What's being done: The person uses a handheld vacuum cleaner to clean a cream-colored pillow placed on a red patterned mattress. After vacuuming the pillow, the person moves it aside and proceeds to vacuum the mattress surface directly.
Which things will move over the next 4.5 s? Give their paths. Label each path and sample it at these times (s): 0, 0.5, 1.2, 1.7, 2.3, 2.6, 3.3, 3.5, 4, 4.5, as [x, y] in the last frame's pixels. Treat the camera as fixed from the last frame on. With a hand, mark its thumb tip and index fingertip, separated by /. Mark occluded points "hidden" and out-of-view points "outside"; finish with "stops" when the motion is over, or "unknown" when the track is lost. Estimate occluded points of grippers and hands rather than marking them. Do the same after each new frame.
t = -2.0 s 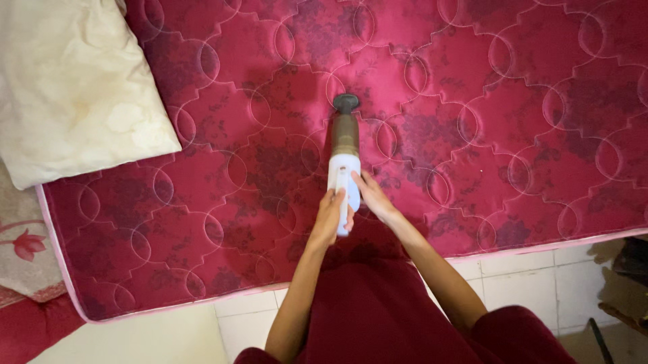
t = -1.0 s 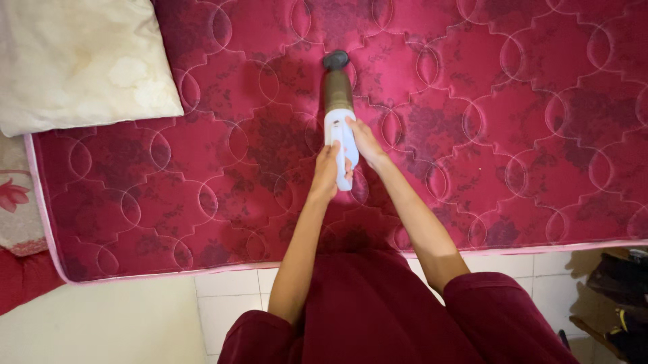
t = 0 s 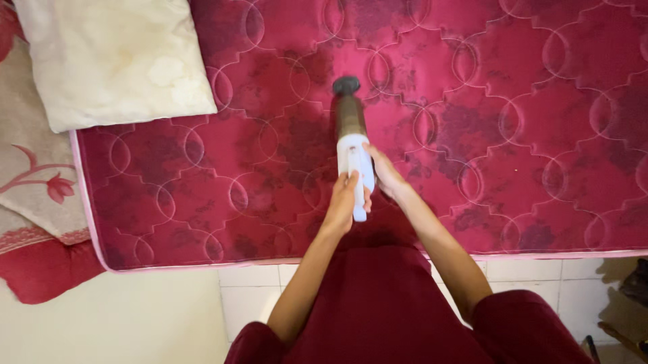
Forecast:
white and gray handheld vacuum cleaner: [352, 142] [325, 111] [313, 118] [307, 123] [322, 154] [332, 165] [342, 166] [346, 177] [354, 161] [364, 131]
left hand: [354, 173]/[362, 177] [318, 136]/[328, 141] [312, 145]/[318, 150] [307, 150]/[312, 152] [322, 178]/[328, 183] [328, 194]/[334, 200] [341, 196]/[344, 200] [347, 207]/[349, 209] [351, 190]/[354, 196] [359, 157]/[361, 164]
right hand: [367, 146]/[357, 149] [335, 112]/[339, 106] [323, 120]/[331, 104] [316, 126]/[321, 106] [340, 176]/[319, 144] [349, 190]/[331, 161] [353, 183]/[342, 160] [358, 195]/[348, 172] [368, 180]/[357, 155] [375, 147]/[367, 124]

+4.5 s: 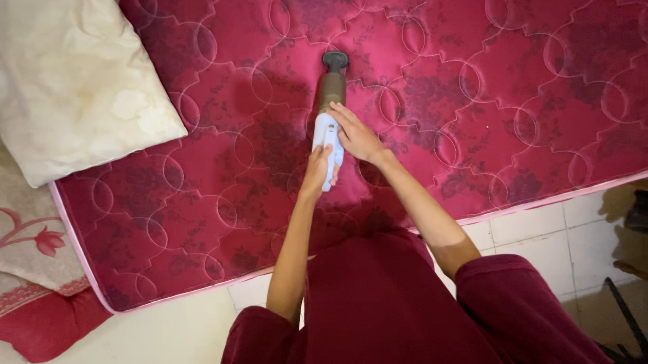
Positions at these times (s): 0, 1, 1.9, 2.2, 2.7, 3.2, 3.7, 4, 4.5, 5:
white and gray handheld vacuum cleaner: [328, 118] [334, 141] [347, 140] [347, 108] [349, 141] [350, 133] [370, 107] [369, 143] [390, 102] [408, 95]
left hand: [329, 144]/[333, 151] [334, 174]/[340, 179] [346, 171]/[351, 172] [339, 135]/[346, 141] [343, 170]/[349, 172] [341, 163]/[346, 164] [360, 136]/[366, 141] [361, 170]/[367, 173] [386, 126]/[390, 134] [411, 120]/[414, 126]
right hand: [342, 131]/[329, 111] [347, 160]/[334, 134] [341, 162]/[334, 147] [342, 125]/[335, 111] [345, 161]/[340, 143] [344, 158]/[339, 138] [363, 127]/[359, 109] [364, 163]/[359, 144] [388, 115]/[381, 100] [409, 110]/[399, 96]

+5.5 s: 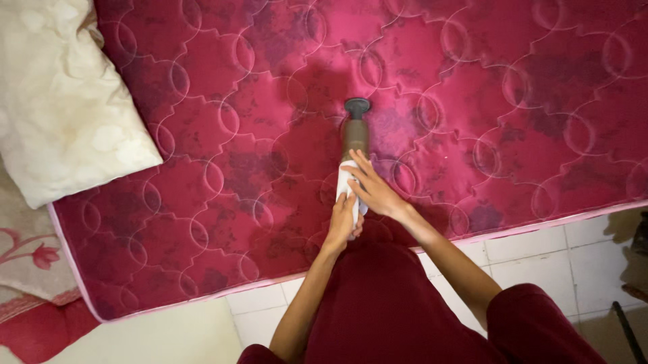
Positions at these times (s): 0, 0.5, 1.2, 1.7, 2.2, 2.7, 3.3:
white and gray handheld vacuum cleaner: [352, 165] [329, 135] [324, 130] [321, 127] [321, 140] [325, 165] [334, 165]
left hand: [352, 191]/[358, 196] [324, 163]/[331, 170] [320, 158]/[327, 165] [319, 153]/[327, 160] [323, 163]/[330, 168] [326, 190]/[333, 195] [330, 191]/[339, 194]
right hand: [350, 182]/[342, 168] [325, 153]/[319, 138] [318, 145]/[313, 133] [314, 139]/[308, 129] [316, 151]/[310, 142] [322, 176]/[316, 165] [329, 179]/[324, 168]

